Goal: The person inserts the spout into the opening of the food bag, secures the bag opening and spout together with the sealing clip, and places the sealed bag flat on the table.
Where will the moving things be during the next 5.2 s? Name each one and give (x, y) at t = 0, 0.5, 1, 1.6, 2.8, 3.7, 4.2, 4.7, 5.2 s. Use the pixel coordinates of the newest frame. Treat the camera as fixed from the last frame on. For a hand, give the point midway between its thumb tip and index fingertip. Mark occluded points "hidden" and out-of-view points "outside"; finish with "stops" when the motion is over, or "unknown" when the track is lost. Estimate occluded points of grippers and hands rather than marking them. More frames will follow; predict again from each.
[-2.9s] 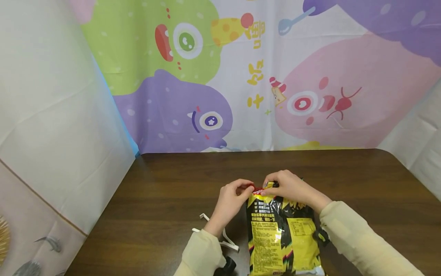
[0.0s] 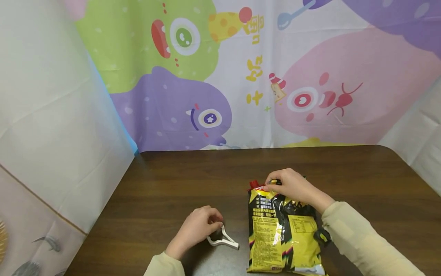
white sealing clip: (217, 234) (217, 233) (217, 232) (214, 220) (217, 197) (222, 190) (225, 187) (230, 190) (240, 192)
left hand: (219, 218) (231, 234) (234, 241) (229, 221) (214, 189) (205, 179) (203, 179) (208, 181) (217, 188)

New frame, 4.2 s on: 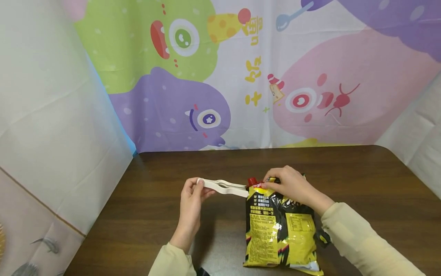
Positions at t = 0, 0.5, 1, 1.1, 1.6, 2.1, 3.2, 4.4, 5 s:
white sealing clip: (224, 187) (230, 190) (239, 192) (241, 193) (246, 190) (249, 190) (253, 188) stops
left hand: (202, 179) (207, 182) (216, 188) (218, 189) (223, 187) (227, 188) (240, 187) stops
right hand: (258, 184) (257, 184) (255, 184) (255, 183) (258, 183) (257, 183) (257, 186) (257, 176) (258, 174)

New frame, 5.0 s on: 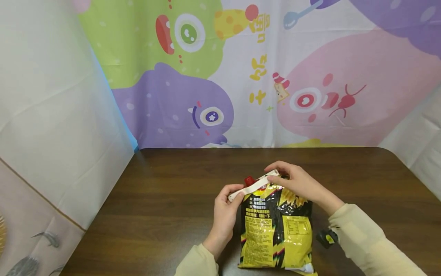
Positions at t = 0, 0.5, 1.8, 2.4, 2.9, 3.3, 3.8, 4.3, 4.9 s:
yellow and black food bag: (276, 225) (276, 224) (277, 223) (274, 222) (270, 218) (266, 215) (264, 212) (265, 202) (262, 196)
white sealing clip: (254, 186) (254, 185) (254, 185) (251, 185) (246, 183) (241, 180) (241, 178) (242, 170) (241, 168)
red spout: (249, 182) (249, 180) (249, 180) (246, 181) (241, 178) (236, 176) (236, 174) (237, 166) (236, 164)
right hand: (262, 173) (263, 172) (263, 171) (281, 171) (284, 192) (280, 201) (277, 201) (280, 192) (277, 189)

